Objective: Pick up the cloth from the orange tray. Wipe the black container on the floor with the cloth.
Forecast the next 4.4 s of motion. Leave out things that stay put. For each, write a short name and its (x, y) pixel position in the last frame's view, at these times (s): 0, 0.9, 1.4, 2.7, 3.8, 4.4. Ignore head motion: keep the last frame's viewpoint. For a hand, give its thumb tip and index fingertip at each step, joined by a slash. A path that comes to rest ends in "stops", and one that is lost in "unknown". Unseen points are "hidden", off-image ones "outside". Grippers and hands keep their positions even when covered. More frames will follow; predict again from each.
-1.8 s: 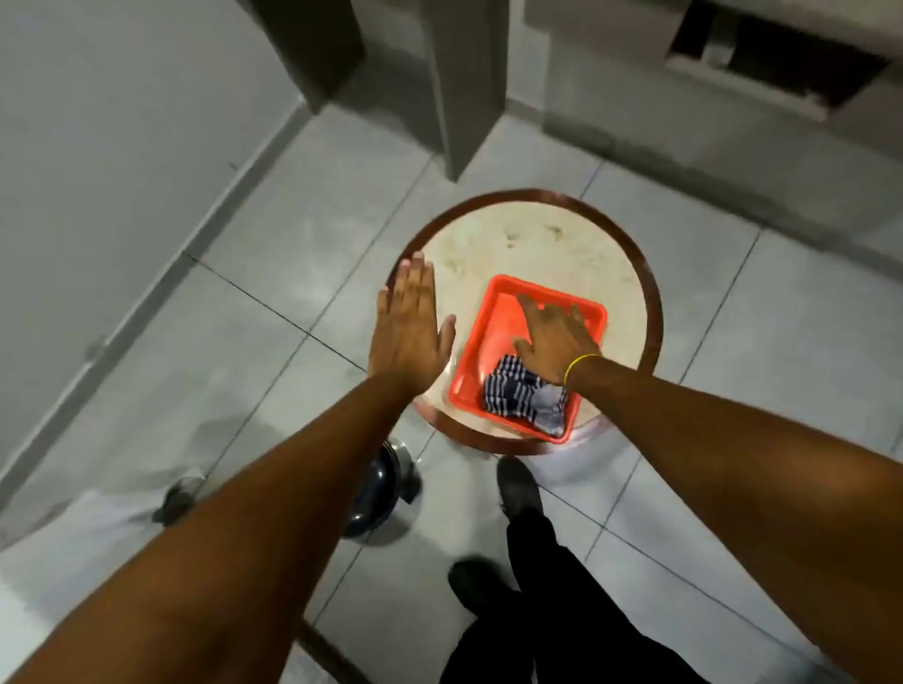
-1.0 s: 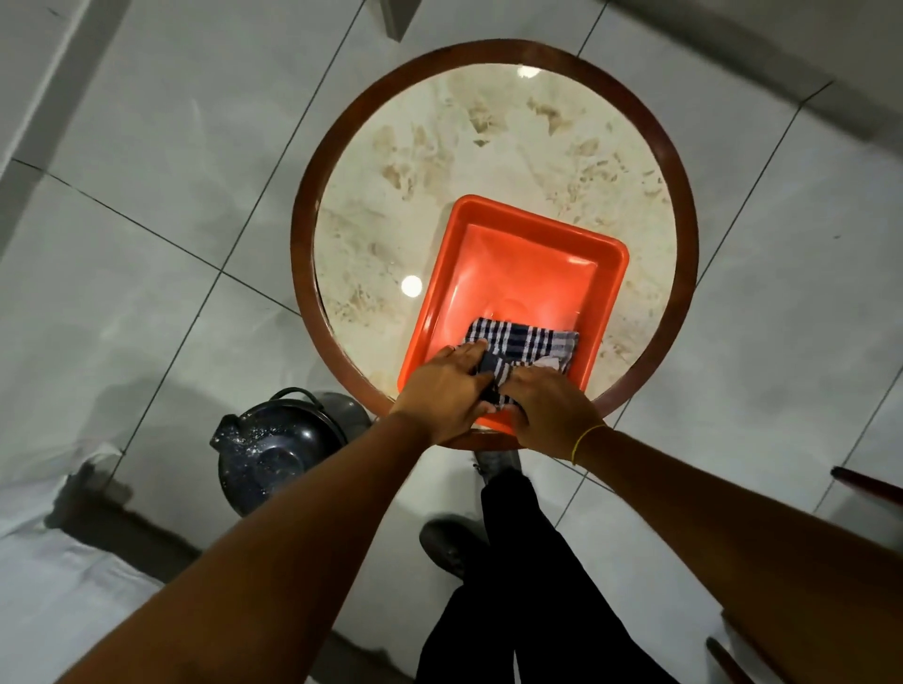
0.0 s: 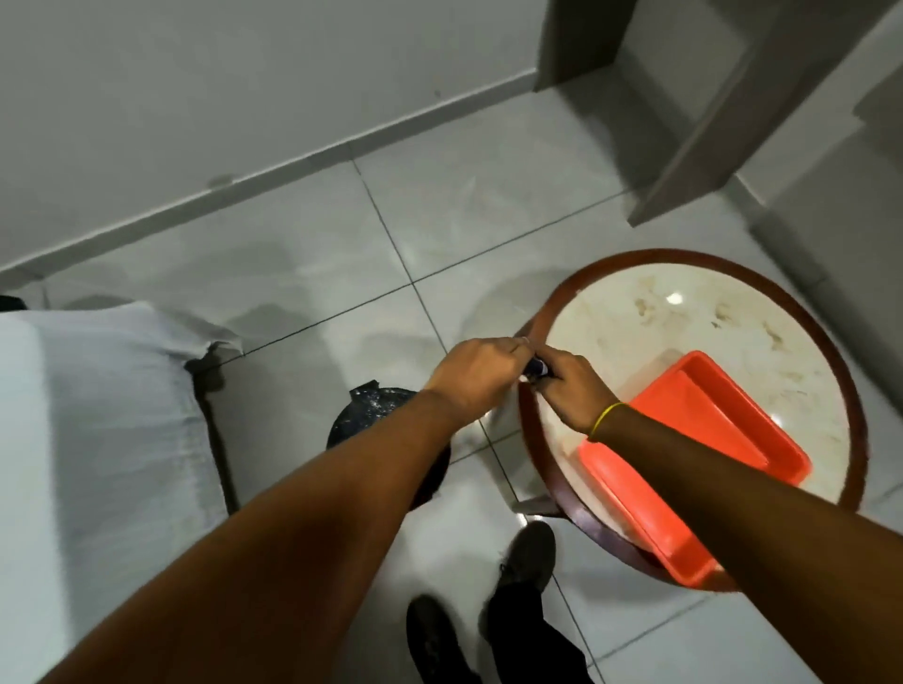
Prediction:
navy and white checked cloth: (536, 368) (379, 415) (376, 419) (351, 467) (360, 441) (366, 468)
black round lidded bin: (381, 430) (382, 454) (387, 455) (394, 467) (397, 468) (405, 484)
left hand: (498, 375)/(517, 360) (354, 384)/(358, 386) (361, 382)/(369, 401) (339, 364)/(354, 387) (365, 381)/(365, 395) (388, 421)/(390, 421)
right hand: (551, 386)/(518, 359) (393, 447)/(375, 418) (370, 428)/(380, 394) (353, 502)/(329, 479) (340, 462)/(346, 429) (348, 497)/(345, 461)

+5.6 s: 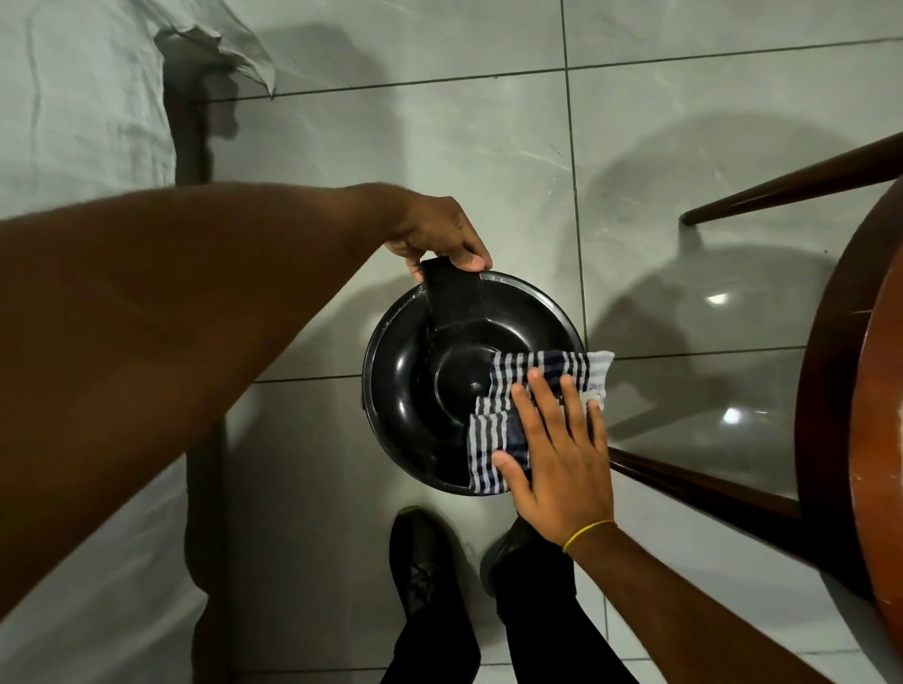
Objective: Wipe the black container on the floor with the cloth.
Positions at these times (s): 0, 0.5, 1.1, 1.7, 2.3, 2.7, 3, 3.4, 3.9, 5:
navy and white checked cloth: (531, 413) (488, 356) (395, 363) (390, 351) (408, 338) (407, 361) (402, 405) (413, 350) (423, 362) (472, 340)
black round lidded bin: (473, 381) (452, 377) (454, 384) (451, 386) (455, 392) (468, 394) (469, 393) (483, 402) (486, 394) (492, 398)
left hand: (475, 272)/(483, 270) (476, 267)/(488, 267) (469, 273)/(484, 276) (468, 274)/(480, 276) (471, 278)/(477, 278) (466, 279)/(472, 278) (462, 277)/(471, 275) (467, 280)/(470, 281) (456, 281)/(461, 283) (457, 279)/(465, 286)
right hand: (501, 447)/(526, 382) (451, 381)/(481, 319) (356, 414)/(347, 359) (342, 403)/(351, 332) (354, 376)/(381, 316) (373, 426)/(367, 360) (401, 475)/(362, 425) (363, 401)/(380, 329) (378, 417)/(375, 340) (432, 333)/(486, 288)

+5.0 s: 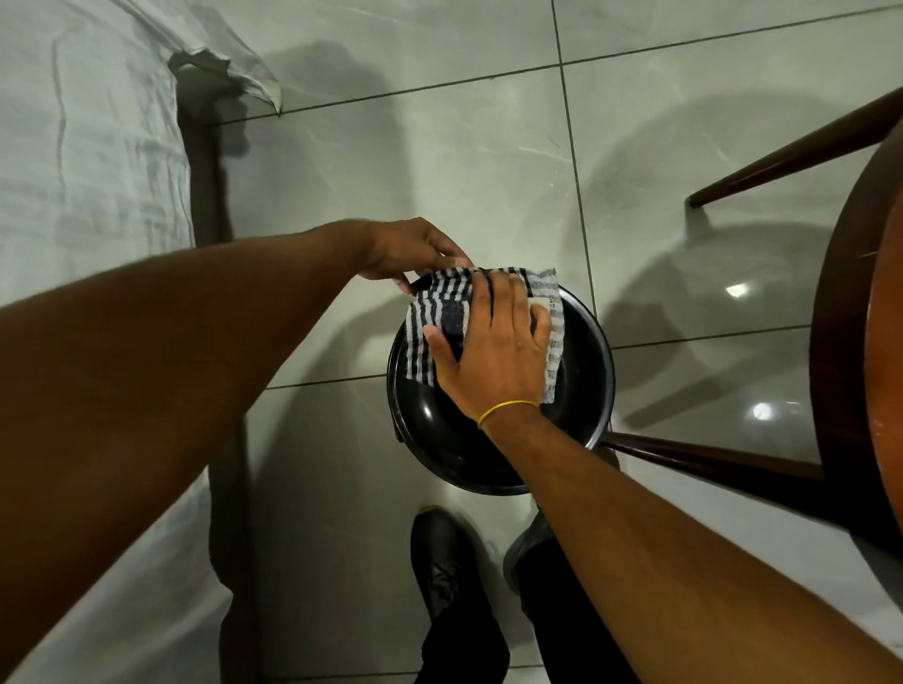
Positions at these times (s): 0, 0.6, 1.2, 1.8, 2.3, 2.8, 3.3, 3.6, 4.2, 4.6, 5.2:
navy and white checked cloth: (477, 324) (501, 314) (507, 319) (520, 310) (499, 311) (565, 366) (534, 464) (501, 480) (398, 410) (399, 377) (413, 420)
black round lidded bin: (501, 384) (519, 379) (518, 384) (509, 380) (519, 374) (511, 388) (499, 413) (489, 413) (467, 418) (465, 418) (486, 425)
left hand: (459, 267)/(469, 274) (453, 276)/(464, 284) (460, 276)/(468, 285) (452, 270)/(456, 278) (447, 274)/(448, 285) (442, 289)/(448, 297) (461, 299)/(463, 310) (458, 298)/(464, 307) (471, 296)/(472, 302) (471, 304)/(474, 309) (456, 308)/(462, 313)
right hand: (436, 318)/(488, 272) (465, 306)/(495, 269) (474, 304)/(506, 272) (501, 284)/(541, 269) (459, 320)/(479, 273) (544, 360)/(601, 332) (507, 476)/(560, 432) (468, 517)/(474, 456) (363, 451)/(362, 386) (351, 402)/(377, 341) (380, 466)/(370, 402)

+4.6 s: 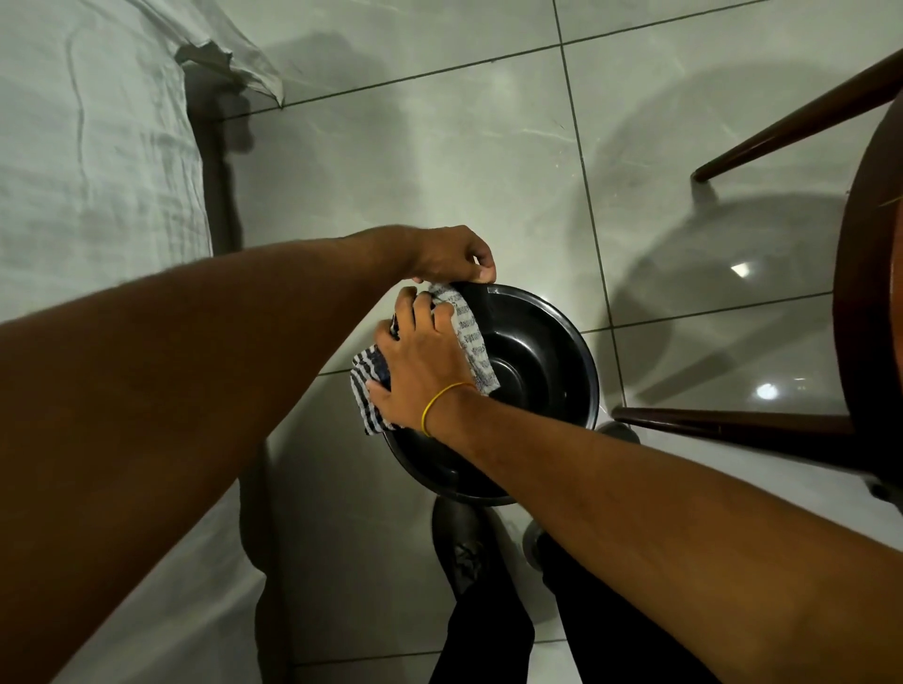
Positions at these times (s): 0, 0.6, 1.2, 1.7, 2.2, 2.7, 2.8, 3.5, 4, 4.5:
navy and white checked cloth: (420, 357) (437, 397) (474, 350) (474, 356) (483, 357) (478, 357) (482, 357) (564, 375) (531, 358) (454, 337)
black round lidded bin: (488, 394) (514, 405) (521, 411) (522, 408) (521, 419) (542, 413) (551, 408) (549, 400) (542, 364) (535, 346)
left hand: (490, 281)/(492, 287) (475, 285)/(479, 291) (471, 284)/(478, 293) (475, 285)/(481, 294) (478, 286)/(481, 296) (474, 287)/(475, 299) (472, 288)/(473, 298) (479, 286)/(478, 296) (466, 260)/(467, 270) (459, 257)/(464, 269)
right hand: (375, 382)/(398, 323) (408, 442)/(394, 382) (441, 342)/(481, 288) (460, 344)/(481, 288) (482, 324)/(519, 297) (463, 359)/(477, 300) (467, 358)/(478, 298) (570, 370)/(629, 344) (484, 388)/(527, 314) (419, 391)/(415, 335)

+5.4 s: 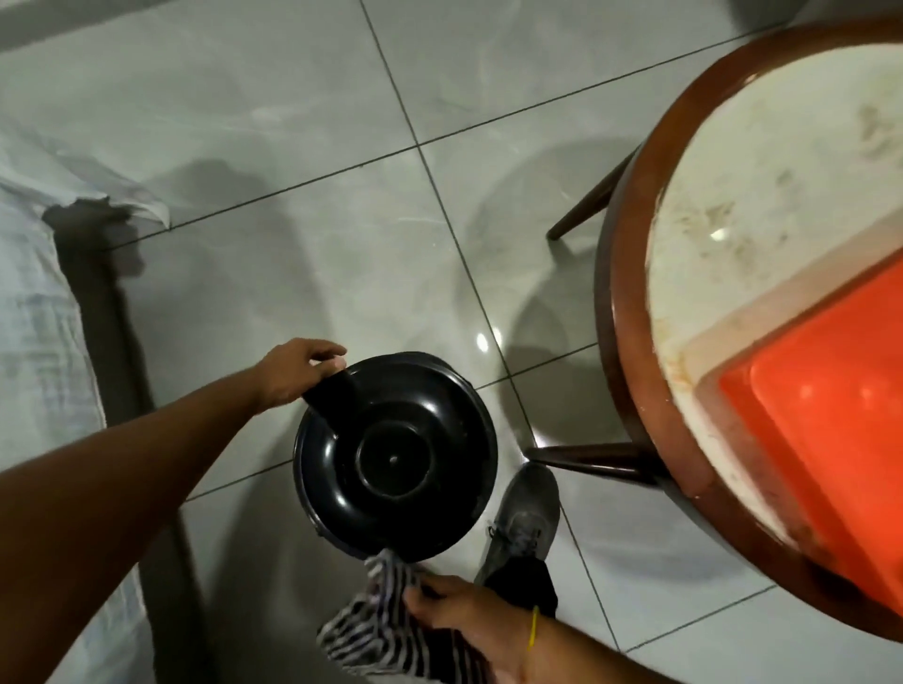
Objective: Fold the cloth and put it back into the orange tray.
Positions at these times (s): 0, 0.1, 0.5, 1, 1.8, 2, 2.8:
navy and white checked cloth: (398, 632) (420, 601) (660, 647) outside outside outside outside
left hand: (344, 361)/(346, 354) (346, 362)/(340, 347) (515, 376)/(529, 369) outside outside outside outside
right hand: (381, 595)/(384, 569) (419, 561)/(406, 549) unknown

